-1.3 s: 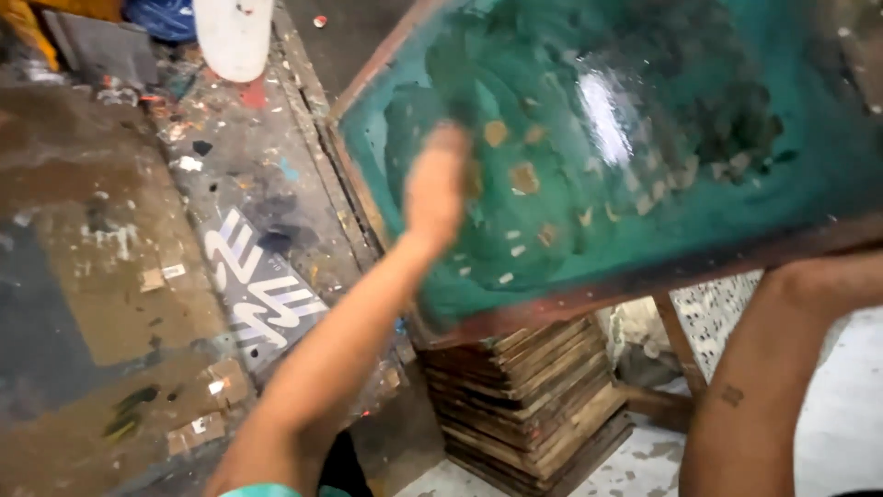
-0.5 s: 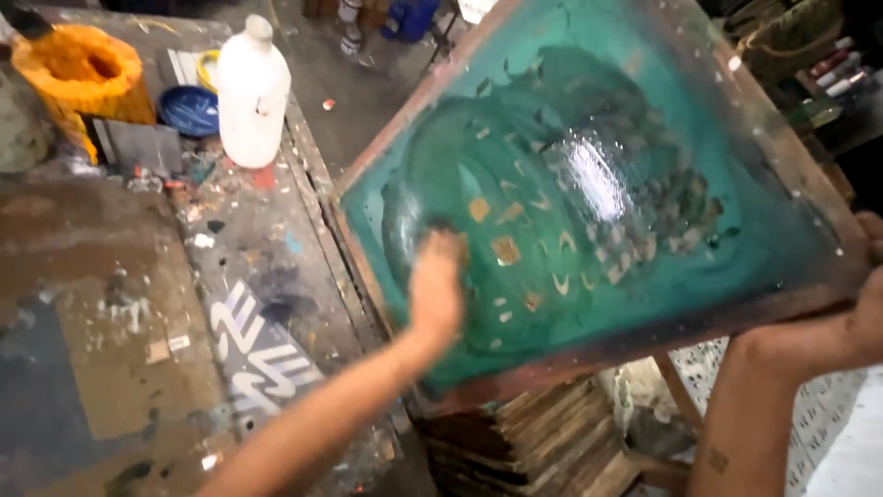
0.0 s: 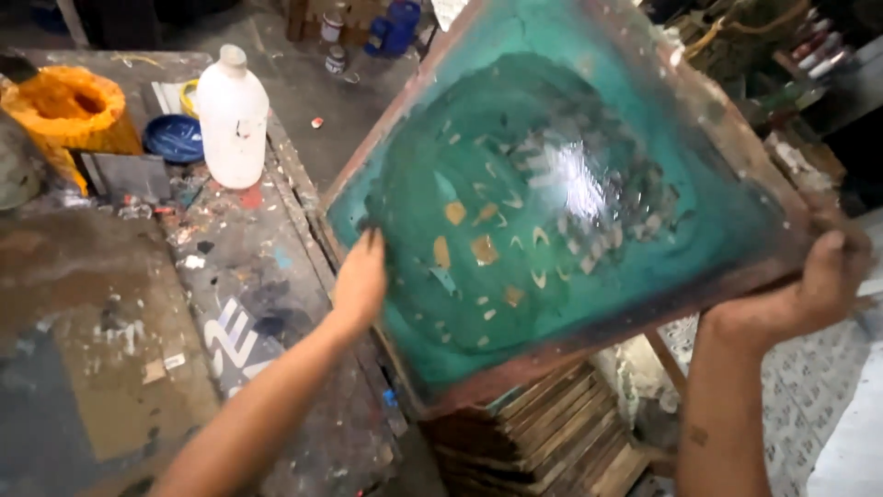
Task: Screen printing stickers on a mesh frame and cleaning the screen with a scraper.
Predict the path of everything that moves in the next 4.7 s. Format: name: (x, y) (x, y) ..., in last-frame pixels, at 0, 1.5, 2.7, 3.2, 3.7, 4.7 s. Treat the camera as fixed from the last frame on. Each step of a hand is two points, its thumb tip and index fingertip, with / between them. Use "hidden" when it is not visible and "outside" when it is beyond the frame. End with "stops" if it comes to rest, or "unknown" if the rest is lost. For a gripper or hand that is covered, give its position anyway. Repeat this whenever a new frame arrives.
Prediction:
dark cleaning rag: (368, 231) (303, 292) stops
bits of brown tape: (476, 243) (483, 216) (449, 203) (457, 200) (451, 206) (491, 211)
left hand: (370, 258)/(373, 228) (479, 246)/(474, 240) (445, 214)/(441, 199) (455, 207)/(457, 196) (448, 199)/(447, 188) (486, 223)/(490, 203)
right hand: (834, 239)/(822, 214) (846, 221)/(824, 195) (851, 234)/(815, 211) (859, 233)/(827, 192) (837, 236)/(807, 192) (831, 240)/(809, 201)

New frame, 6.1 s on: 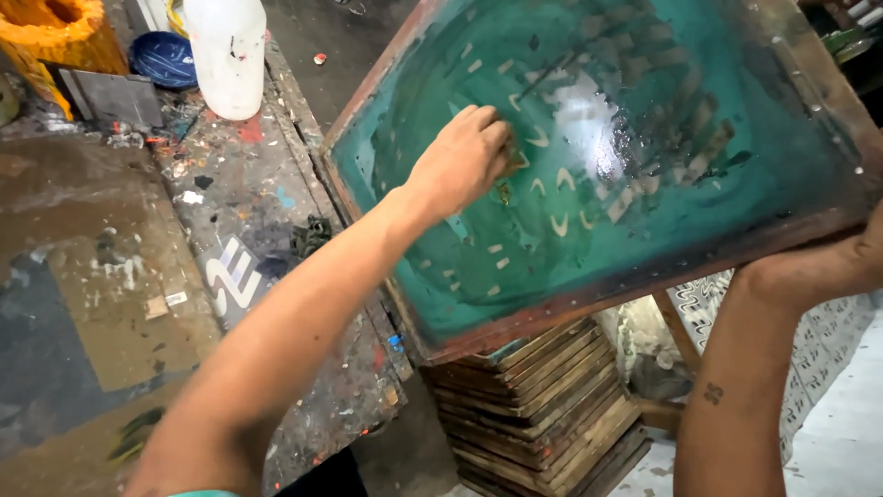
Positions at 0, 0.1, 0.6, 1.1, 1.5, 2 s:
left hand: (509, 153)/(507, 140) (497, 175)/(496, 156) (518, 160)/(518, 135) (519, 166)/(520, 141) (514, 176)/(524, 162) (514, 168)/(515, 139)

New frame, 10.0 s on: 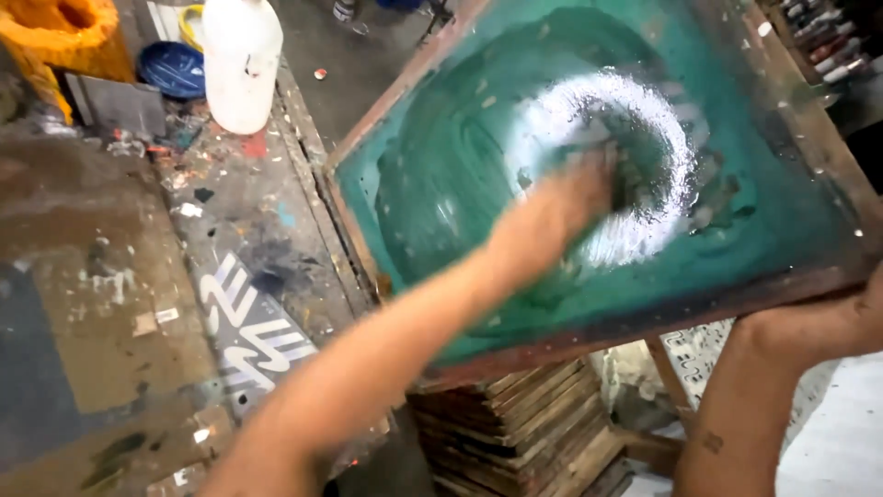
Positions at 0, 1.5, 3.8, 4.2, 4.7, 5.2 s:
wooden frame with green mesh screen: (586, 179) (572, 159) hidden (626, 221) (281, 294) (36, 346)
dark cleaning rag: (611, 179) (638, 62) (441, 313) (428, 323) outside hidden
left hand: (564, 219)/(599, 188) (645, 125)/(640, 58) (446, 343)/(452, 302) (442, 363)/(448, 327) (303, 204)/(300, 176) unknown
right hand: outside/(862, 195) outside unknown

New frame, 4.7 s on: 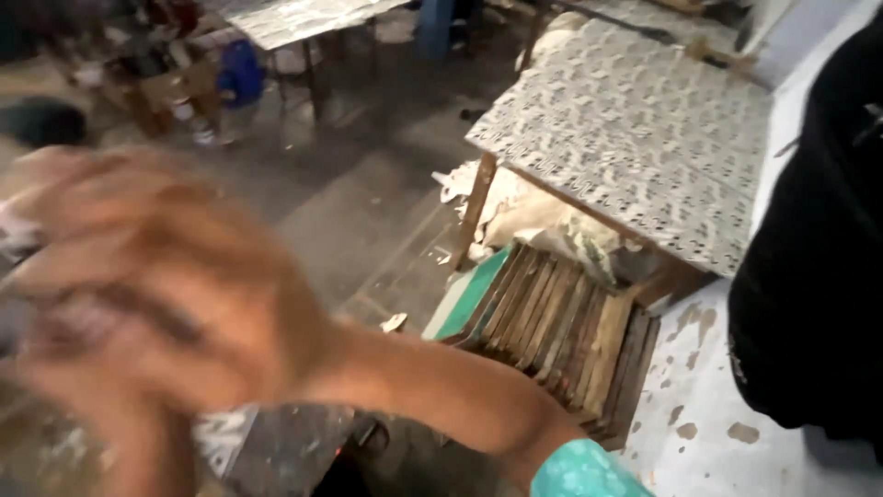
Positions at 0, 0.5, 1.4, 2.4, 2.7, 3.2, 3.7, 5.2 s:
wooden frame with green mesh screen: (156, 374) outside outside stops
dark cleaning rag: (39, 124) hidden outside (196, 477) (232, 492) (236, 476) (179, 302) outside
right hand: (106, 316)/(79, 290) outside (251, 401)/(229, 395) (235, 306)/(224, 283) (235, 308)/(225, 283) (244, 312)/(234, 287) (243, 311)/(234, 286) (231, 310)/(220, 289)

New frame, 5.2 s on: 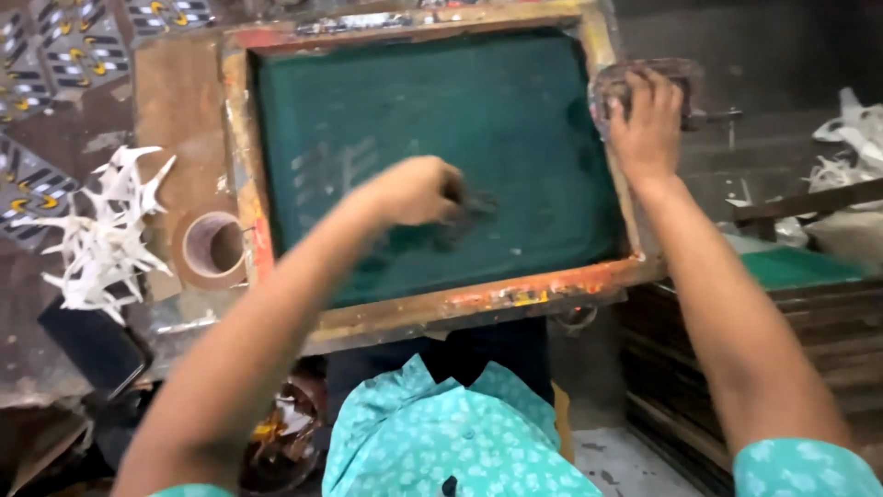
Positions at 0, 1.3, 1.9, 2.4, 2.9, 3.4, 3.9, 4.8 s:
dark cleaning rag: (465, 211) (438, 118) (490, 110) (390, 185) (347, 118) (339, 129) (474, 140) (578, 122)
small gray scraper: outside outside outside outside outside outside (604, 76) (600, 99)
left hand: (458, 218)/(462, 206) (430, 135)/(424, 120) (484, 139)/(481, 130) (387, 204)/(386, 198) (354, 137)/(353, 124) (348, 150)/(353, 144) (479, 149)/(480, 140) (569, 145)/(586, 121)
right hand: (614, 104)/(631, 76) (620, 110)/(635, 78) (621, 108)/(637, 76) (605, 96)/(621, 67) outside outside (639, 45)/(633, 44) (634, 53)/(650, 58)

